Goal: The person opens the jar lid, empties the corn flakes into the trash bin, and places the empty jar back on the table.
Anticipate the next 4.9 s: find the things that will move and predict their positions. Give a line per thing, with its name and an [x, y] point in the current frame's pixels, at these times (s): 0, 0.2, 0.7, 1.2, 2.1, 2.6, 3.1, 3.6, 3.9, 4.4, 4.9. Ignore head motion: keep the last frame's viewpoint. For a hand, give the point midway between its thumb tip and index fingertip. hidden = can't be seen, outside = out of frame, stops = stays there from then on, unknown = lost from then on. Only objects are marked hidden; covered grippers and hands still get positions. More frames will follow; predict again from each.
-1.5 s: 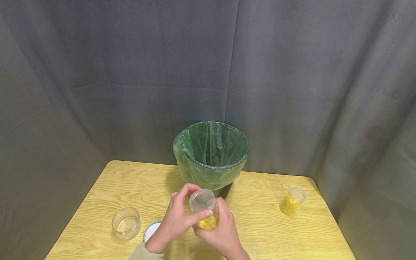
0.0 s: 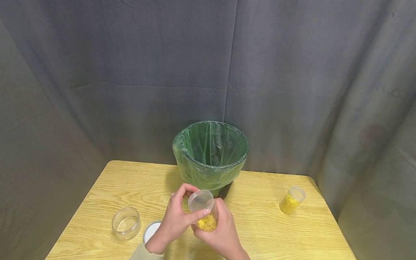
clear plastic jar for corn flakes: [205, 215] [205, 215] [205, 214] [207, 214] [214, 209] [221, 206] [227, 201] [233, 197] [237, 193] [243, 185] [249, 175]
clear round plastic lid: [201, 201] [200, 201] [193, 196] [191, 196] [187, 196] [190, 195] [192, 203] [195, 211] [196, 213] stops
left hand: [205, 197] [203, 195] [198, 193] [197, 193] [195, 191] [195, 190] [198, 197] [202, 205] [203, 208] [203, 210] [201, 211]
right hand: [201, 211] [200, 211] [201, 212] [203, 211] [209, 207] [216, 203] [222, 200] [227, 196] [231, 192] [238, 183] [244, 175]

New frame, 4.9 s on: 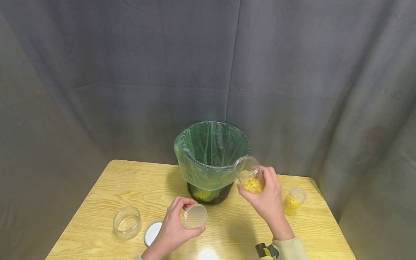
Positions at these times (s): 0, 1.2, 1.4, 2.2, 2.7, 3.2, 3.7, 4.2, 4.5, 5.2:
clear plastic jar for corn flakes: [250, 176] [250, 160] [250, 158] [249, 157] [247, 156] stops
right hand: [245, 176] [250, 161] [250, 159] [251, 157] [251, 155] [249, 154] stops

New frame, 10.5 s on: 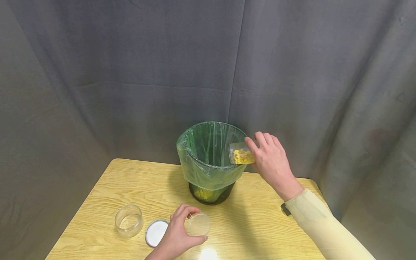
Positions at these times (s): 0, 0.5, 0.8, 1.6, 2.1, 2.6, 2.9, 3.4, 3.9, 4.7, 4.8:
clear plastic jar for corn flakes: [244, 152] [245, 153] [245, 153] [244, 152] [244, 152] [244, 151] [243, 151] [241, 151] [238, 150] [235, 152] [234, 151]
right hand: [251, 147] [251, 147] [251, 147] [252, 142] [252, 142] [251, 141] [250, 142] [248, 141] [245, 138] [242, 140] [240, 139]

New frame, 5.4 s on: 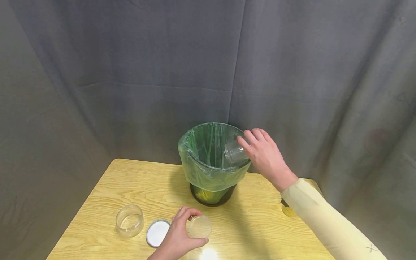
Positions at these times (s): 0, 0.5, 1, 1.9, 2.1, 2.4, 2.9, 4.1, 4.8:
clear plastic jar for corn flakes: [239, 150] [245, 145] [250, 143] [257, 158] [258, 164] [255, 175] [244, 194] [227, 222] [223, 233]
clear round plastic lid: [200, 227] [200, 227] [200, 227] [200, 226] [200, 226] [200, 226] [200, 225] [194, 234] [193, 238]
left hand: [206, 222] [206, 221] [206, 221] [206, 221] [206, 221] [206, 221] [206, 220] [200, 227] [197, 230]
right hand: [247, 141] [252, 144] [253, 144] [249, 157] [249, 162] [245, 172] [236, 189] [223, 216] [218, 224]

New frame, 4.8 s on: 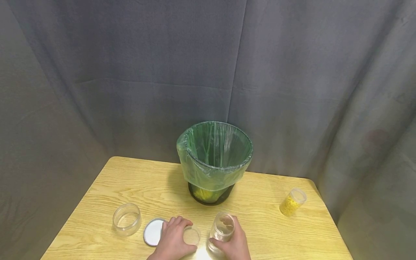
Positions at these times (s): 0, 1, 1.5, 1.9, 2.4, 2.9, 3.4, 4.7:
right hand: [216, 223] [214, 225] [214, 224] [219, 222] [235, 222] [262, 212] [289, 203] [285, 198]

